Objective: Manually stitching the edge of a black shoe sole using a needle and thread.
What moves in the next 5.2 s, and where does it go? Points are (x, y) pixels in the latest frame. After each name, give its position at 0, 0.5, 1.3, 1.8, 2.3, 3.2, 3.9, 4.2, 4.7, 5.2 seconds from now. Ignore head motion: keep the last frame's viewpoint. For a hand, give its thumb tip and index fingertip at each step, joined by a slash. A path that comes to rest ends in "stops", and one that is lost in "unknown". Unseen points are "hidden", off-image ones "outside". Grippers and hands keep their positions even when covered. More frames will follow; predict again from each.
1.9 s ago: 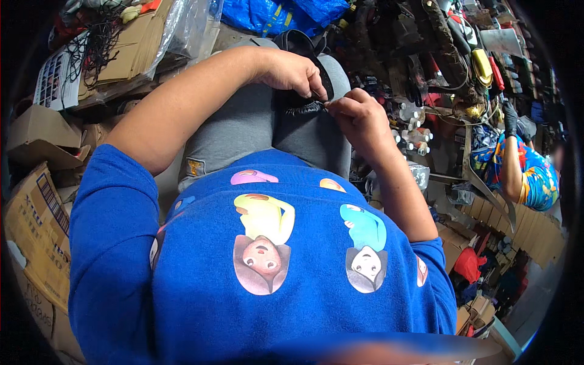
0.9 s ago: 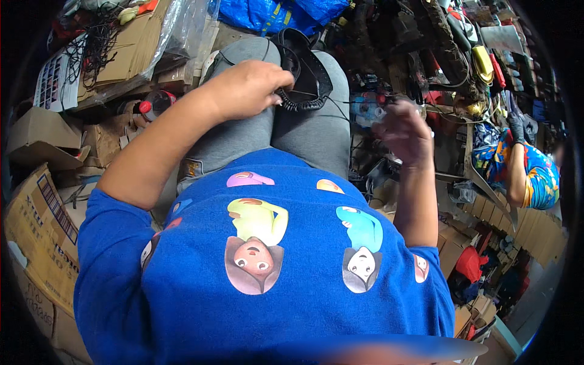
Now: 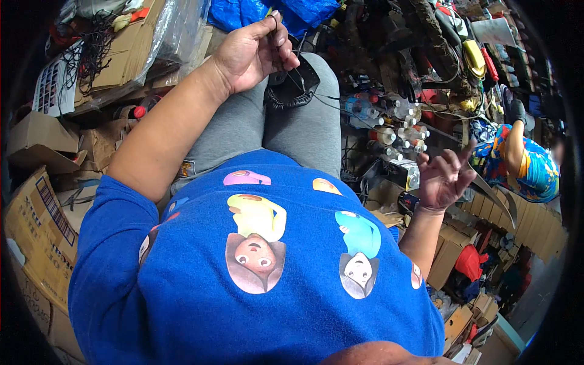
black leather shoe: (294, 80) (294, 80) (298, 69) (301, 68) (302, 67) (296, 92) stops
black thread: (334, 106) (326, 111) (334, 118) (334, 118) (334, 118) (330, 120) (328, 118) (332, 122) (330, 119) (329, 117)
metal sewing needle: hidden hidden hidden hidden hidden hidden (336, 130) (333, 103) (325, 103) (321, 103)
left hand: (274, 14)/(277, 32) (267, 16)/(256, 33) (298, 120)/(297, 103) (296, 125)/(291, 107) (295, 125)/(291, 107) (320, 97)/(313, 85) (323, 100)/(316, 90) (316, 93)/(316, 88) stops
right hand: (468, 166)/(463, 143) (385, 172)/(386, 183) (416, 84)/(411, 81) (314, 96)/(319, 77) (311, 98)/(318, 97) (385, 125)/(389, 120) (342, 135)/(354, 137) (349, 124)/(343, 111) (344, 116)/(334, 103) (337, 112)/(329, 102)

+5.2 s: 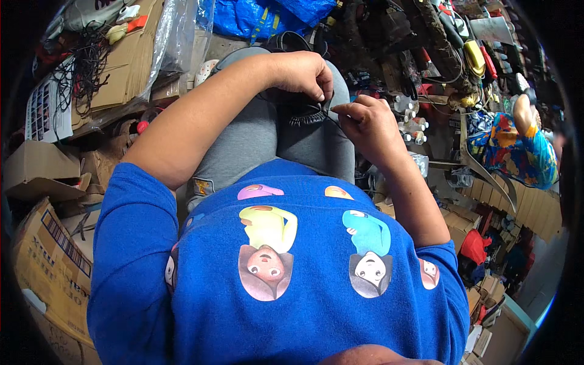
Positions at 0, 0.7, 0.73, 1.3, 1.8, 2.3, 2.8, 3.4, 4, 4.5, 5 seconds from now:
black leather shoe: (305, 100) (305, 102) (305, 102) (309, 83) (309, 83) (309, 83) (311, 82) (310, 78) (318, 81) stops
black thread: (337, 124) (338, 120) (338, 120) (277, 98) (337, 125) (337, 126) (336, 126) (337, 123) (336, 119) (335, 119) (321, 108)
metal sewing needle: hidden hidden hidden hidden (314, 106) (312, 107) (316, 107) (314, 102) (334, 103) (367, 84) (365, 98)
left hand: (319, 101)/(324, 100) (314, 105)/(326, 99) (314, 103)/(326, 97) (202, 53)/(213, 41) (294, 104)/(303, 101) (290, 104)/(302, 101) (296, 102)/(308, 101) (300, 108)/(301, 102) (300, 102)/(300, 98) (304, 104)/(307, 101) (300, 105)/(302, 103)
right hand: (345, 119)/(337, 110) (337, 117)/(331, 107) (336, 118)/(330, 108) (345, 130)/(331, 116) (348, 121)/(331, 112) (343, 121)/(331, 112) (340, 120)/(327, 110) (333, 116)/(326, 104) (336, 110)/(339, 108) (362, 107)/(363, 104) (339, 112)/(341, 108)

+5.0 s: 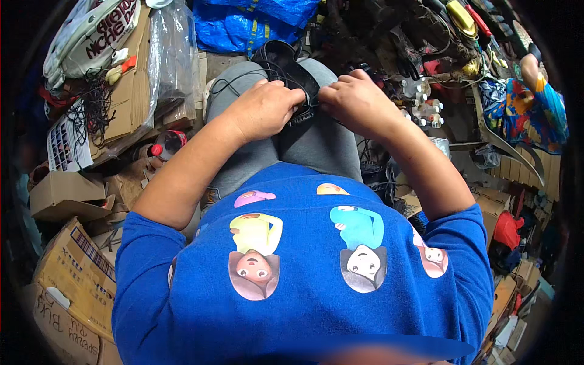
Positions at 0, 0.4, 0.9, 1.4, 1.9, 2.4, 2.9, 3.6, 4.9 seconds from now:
black leather shoe: (296, 77) (285, 83) (285, 83) (285, 83) (291, 106) (291, 106) (292, 105) (290, 84) (280, 87)
black thread: (312, 106) (308, 104) (302, 105) (309, 101) (330, 103) (324, 113) (322, 110) (319, 106) (314, 106)
metal sewing needle: (354, 87) (354, 101) (354, 118) (336, 106) (319, 96) (313, 105) (312, 109) (325, 105) hidden
left hand: (289, 107)/(292, 104) (183, 107)/(185, 105) (212, 110)/(212, 115) (62, 111)/(60, 106) (303, 100)/(308, 88) (300, 108)/(309, 103) (292, 112)/(311, 106) (286, 108)/(285, 96) (217, 41)/(212, 69)
right hand: (330, 106)/(332, 102) (391, 101)/(391, 102) (372, 114)/(369, 117) (448, 172)/(450, 168) (331, 98)/(327, 92) (324, 113)/(320, 105) (331, 111)/(320, 110) (335, 108)/(337, 112) (404, 145)/(417, 153)

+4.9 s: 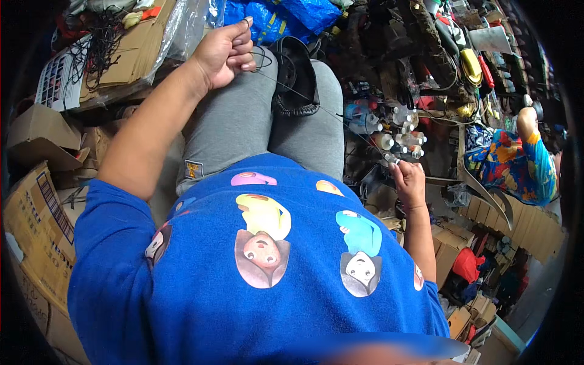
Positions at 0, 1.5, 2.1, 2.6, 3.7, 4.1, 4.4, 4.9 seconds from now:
black leather shoe: (295, 78) (285, 68) (305, 57) (308, 63) (300, 89) (297, 88) stops
black thread: (319, 106) (256, 88) hidden hidden (329, 107) stops
left hand: (252, 18)/(237, 41) (266, 44)/(250, 42) (305, 81)/(309, 65) (306, 88)/(312, 81) (313, 89)/(316, 84) stops
right hand: (389, 164)/(399, 174) (304, 105)/(316, 108) (309, 93)/(317, 98) (322, 83)/(336, 82) (344, 114)/(335, 101) (340, 108)/(331, 98) (341, 108)/(332, 96) (340, 105)/(329, 93)

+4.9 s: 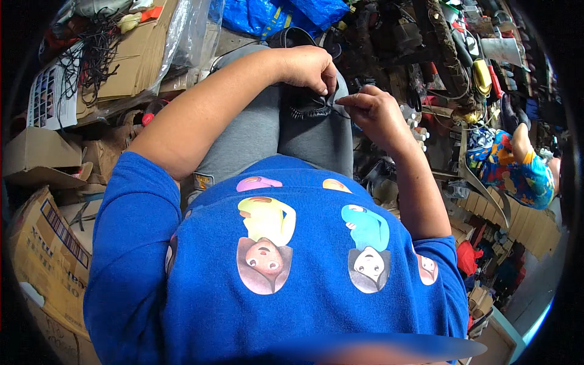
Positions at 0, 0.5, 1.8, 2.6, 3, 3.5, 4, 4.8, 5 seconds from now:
black leather shoe: (308, 95) (312, 94) (314, 77) (314, 76) (313, 76) (315, 76) (316, 74) (309, 76) (307, 80)
black thread: (339, 112) (343, 112) (339, 121) (334, 117) (330, 113) (323, 117) (337, 120) (319, 112) (320, 109)
left hand: (322, 93)/(329, 92) (319, 102)/(332, 99) (294, 103)/(305, 99) (302, 107)/(311, 104) (308, 107)/(307, 100) (309, 112)/(307, 106) (309, 109)/(310, 103) (286, 106)/(297, 105) (196, 99)/(205, 92)
right hand: (352, 113)/(341, 101) (350, 113)/(341, 105) (344, 114)/(331, 108) (339, 119)/(328, 106) (333, 114)/(327, 104) (329, 119)/(331, 114) (351, 132)/(352, 128) (342, 114)/(337, 110) (387, 121)/(387, 117)

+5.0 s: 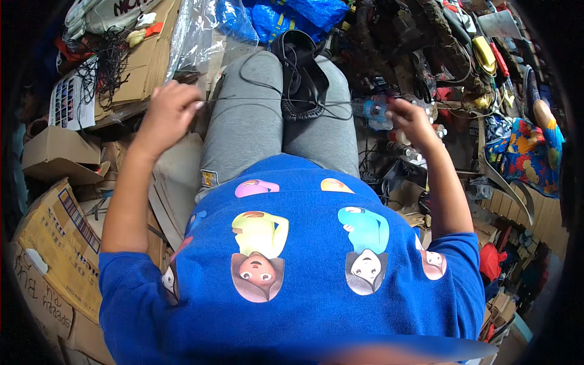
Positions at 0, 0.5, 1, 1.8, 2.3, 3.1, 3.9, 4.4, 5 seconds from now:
black leather shoe: (302, 77) (302, 77) (302, 77) (296, 96) (298, 97) (293, 79) stops
black thread: (315, 103) (309, 104) (327, 99) (326, 113) (326, 113) (327, 111) (322, 107) (323, 102) (276, 66)
metal sewing needle: hidden (349, 120) (337, 113) (319, 104) (317, 106) hidden hidden hidden hidden
left hand: (195, 101)/(203, 95) (236, 120)/(232, 117) unknown
right hand: (390, 112)/(390, 109) (361, 125)/(360, 123) (436, 166)/(437, 162) (327, 110)/(323, 102) (334, 112)/(324, 108) (370, 106)/(363, 109) (391, 136)/(400, 144) (421, 142)/(413, 145) (317, 88)/(325, 68)

